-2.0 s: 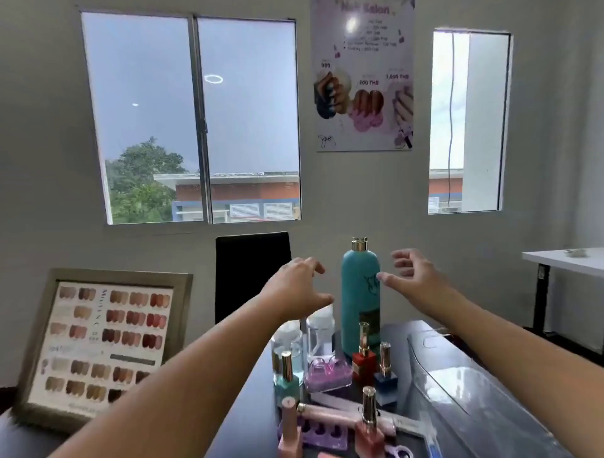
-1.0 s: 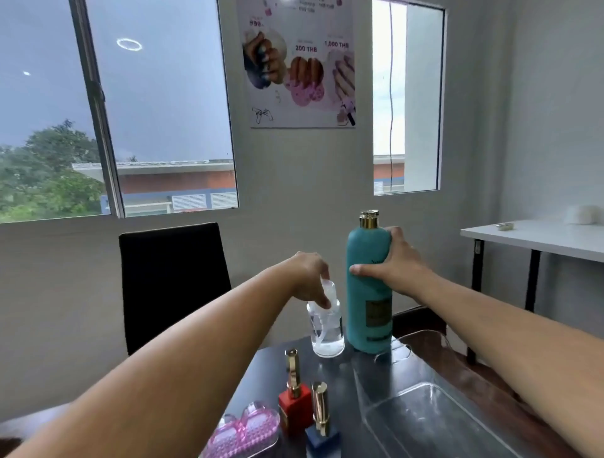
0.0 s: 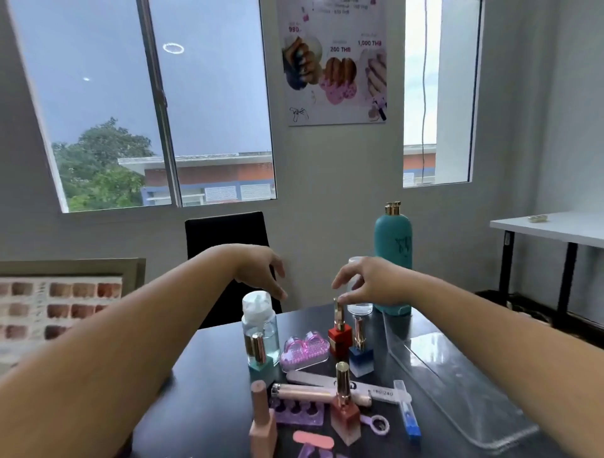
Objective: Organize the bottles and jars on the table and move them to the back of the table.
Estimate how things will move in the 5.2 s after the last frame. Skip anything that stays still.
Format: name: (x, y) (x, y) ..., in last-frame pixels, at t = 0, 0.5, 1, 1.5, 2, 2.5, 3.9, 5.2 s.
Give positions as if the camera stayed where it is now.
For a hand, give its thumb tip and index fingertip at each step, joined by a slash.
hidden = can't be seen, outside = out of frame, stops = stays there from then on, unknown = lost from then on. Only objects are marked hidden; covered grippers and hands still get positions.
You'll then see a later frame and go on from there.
pump bottle of pale blue liquid: (260, 328) (265, 321) (362, 291) (378, 296) (367, 324) stops
red nail polish bottle: (340, 338) (344, 331) (407, 303) (415, 310) (414, 317) stops
teal nail polish bottle: (260, 361) (260, 361) (260, 361) (260, 361) (260, 361) (266, 338) (328, 306) (328, 306)
navy blue nail polish bottle: (361, 356) (361, 356) (361, 356) (361, 356) (361, 356) (362, 342) (349, 308) (349, 308)
pale pink nail polish bottle: (262, 431) (262, 431) (262, 431) (262, 431) (262, 431) (262, 431) (262, 431) (330, 316)
rust ombre nail polish bottle: (344, 415) (344, 415) (344, 415) (344, 415) (344, 415) (344, 415) (344, 415) (368, 320)
left hand: (288, 296)/(284, 275) (275, 306)/(280, 283) (367, 280)/(367, 257) (374, 285)/(372, 255) (279, 335)/(278, 314) (267, 312)/(268, 309) (292, 301)/(290, 291) (338, 294)/(329, 291)
right hand: (334, 301)/(331, 288) (342, 302)/(339, 298) (405, 279)/(401, 275) (404, 276)/(403, 269) (352, 332)/(343, 317) (360, 322)/(356, 312) (336, 306)/(330, 299) (365, 296)/(358, 292)

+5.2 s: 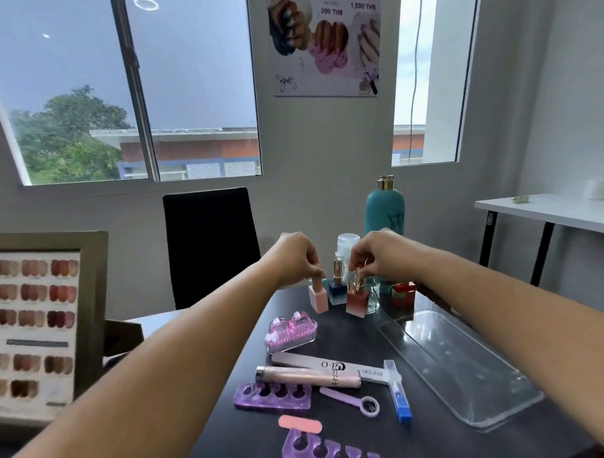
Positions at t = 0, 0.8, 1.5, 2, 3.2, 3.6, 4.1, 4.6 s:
pink nail brush: (291, 332) (291, 332) (291, 333) (266, 328) (413, 315) stops
long white nail file: (333, 367) (333, 367) (327, 369) (312, 357) (495, 336) (543, 402) stops
pale pink pen-shaped nail drill: (309, 377) (309, 377) (309, 377) (309, 377) (309, 377) (309, 377) (304, 379) (309, 356)
left hand: (326, 272)/(317, 270) (310, 279)/(297, 269) (284, 335)/(274, 319) (263, 319)/(249, 319) (414, 309)/(402, 302) (370, 284)/(365, 281) (258, 410)/(258, 366) (247, 425)/(243, 402)
right hand: (355, 275)/(348, 271) (348, 275)/(339, 270) (352, 367)/(346, 363) (328, 357)/(321, 348) (485, 345)/(483, 335) (451, 316)/(449, 306) (328, 395)/(329, 377) (328, 380)/(329, 367)

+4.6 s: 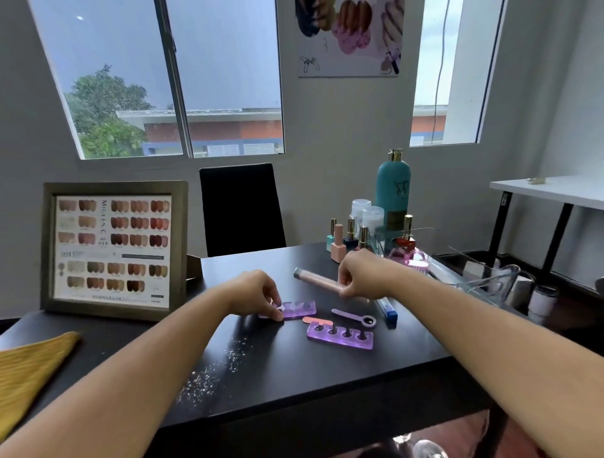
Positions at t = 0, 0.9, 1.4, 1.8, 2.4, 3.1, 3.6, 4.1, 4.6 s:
pale pink pen-shaped nail drill: (326, 282) (439, 279) (458, 279) (455, 283) stops
purple toe separator: (293, 310) (416, 271) (411, 274) stops
lilac ring-ended nail tool: (355, 317) (355, 317) (355, 317) (355, 317) (356, 319) (406, 246) hidden hidden hidden
clear and blue drill bit case: (387, 310) (387, 310) (387, 310) (387, 310) (386, 305) (443, 245) (464, 301) stops
left hand: (282, 319)/(278, 307) (401, 263)/(407, 260) (407, 264)/(405, 246) (379, 250)/(379, 236) (338, 314)/(340, 311) (385, 241)/(385, 241) (416, 268)/(418, 260) (332, 279)/(331, 275) (310, 326)/(308, 323)
right hand: (339, 294)/(340, 288) (449, 285)/(452, 288) (467, 288)/(474, 287) (439, 264)/(445, 259) (376, 305)/(394, 299) (439, 252)/(451, 252) (451, 285)/(459, 283) (379, 295)/(384, 294) (354, 352)/(359, 338)

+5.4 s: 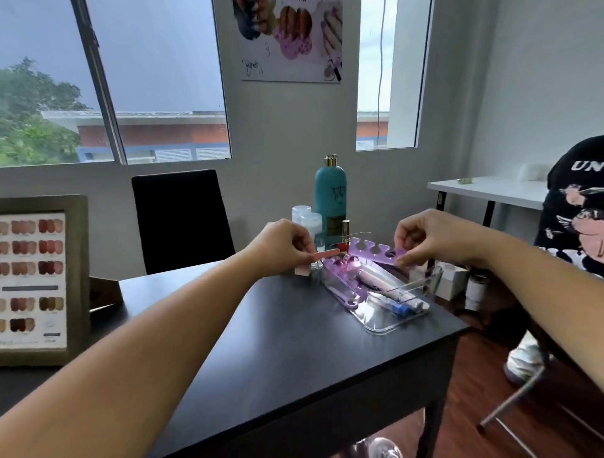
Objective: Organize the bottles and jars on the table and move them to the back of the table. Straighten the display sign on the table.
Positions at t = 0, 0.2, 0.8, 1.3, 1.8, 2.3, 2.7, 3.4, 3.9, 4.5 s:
purple toe separator: (376, 252) (384, 265) (387, 300) (387, 300) hidden hidden hidden hidden hidden hidden
small coral nail file: (326, 254) (353, 253) (359, 296) hidden hidden hidden hidden hidden hidden hidden
framed nail color display sign: (33, 280) (33, 280) (33, 280) (33, 280) (33, 280) (9, 285) (10, 283) (17, 274) stops
left hand: (319, 258)/(312, 258) (346, 257)/(343, 256) (345, 267)/(343, 261) (160, 286)/(160, 283) outside outside outside outside outside outside
right hand: (394, 269)/(400, 256) (406, 278)/(407, 265) (382, 272)/(382, 261) (225, 280)/(230, 279) (115, 321)/(126, 301) (113, 295)/(119, 289) (124, 292)/(122, 293) (126, 280)/(122, 285) stops

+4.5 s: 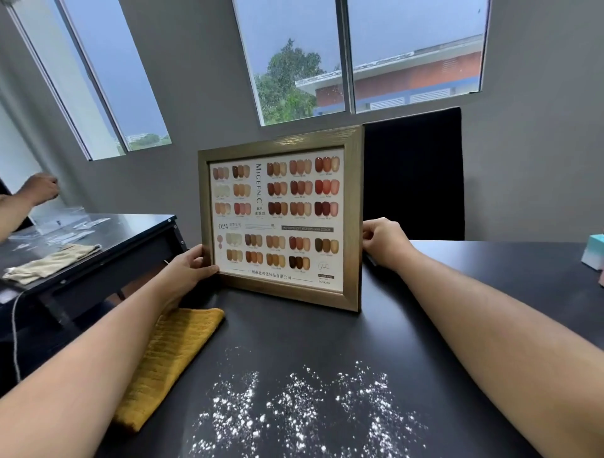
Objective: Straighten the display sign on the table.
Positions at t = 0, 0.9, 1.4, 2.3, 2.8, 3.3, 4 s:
framed nail color display sign: (277, 219) (276, 219) (264, 227) (251, 233) (249, 233) (228, 240) (228, 240)
yellow towel: (170, 361) (170, 361) (170, 361) (170, 361) (170, 361) (170, 361) (139, 360)
left hand: (217, 269)/(224, 255) (212, 272)/(205, 254) (187, 285)/(189, 266) (177, 282)/(184, 266) (178, 284)/(186, 268) (141, 291)/(143, 273) (137, 332)/(121, 340)
right hand: (358, 240)/(351, 244) (354, 280)/(359, 285) (346, 293)/(351, 298) (340, 303)/(341, 300) (338, 306)/(342, 301) (282, 265)/(297, 278) (172, 341)/(179, 348)

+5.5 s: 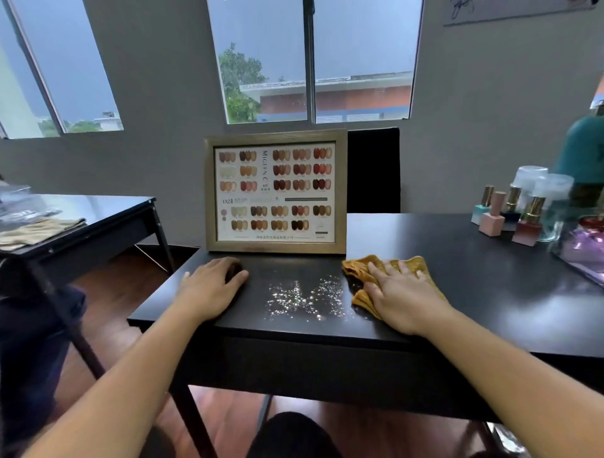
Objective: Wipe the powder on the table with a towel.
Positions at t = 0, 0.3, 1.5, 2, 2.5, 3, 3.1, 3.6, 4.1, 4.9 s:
yellow towel: (389, 281) (316, 280) (396, 310) (299, 287) (350, 299) (273, 287) (282, 304) (332, 282) (425, 307) (444, 308)
left hand: (243, 269)/(239, 260) (227, 263)/(231, 261) (233, 262)/(235, 261) (229, 259)/(239, 255) (230, 260)/(238, 257) (225, 262)/(238, 258) (224, 262)/(237, 259) (232, 264)/(245, 261) stops
right hand: (363, 279)/(370, 257) (301, 270)/(305, 268) (392, 296)/(375, 317) (262, 290)/(259, 271) (357, 297)/(335, 315) (275, 291)/(246, 288) (288, 305)/(257, 317) (322, 295)/(301, 275) (416, 311)/(395, 283) (434, 312)/(416, 278)

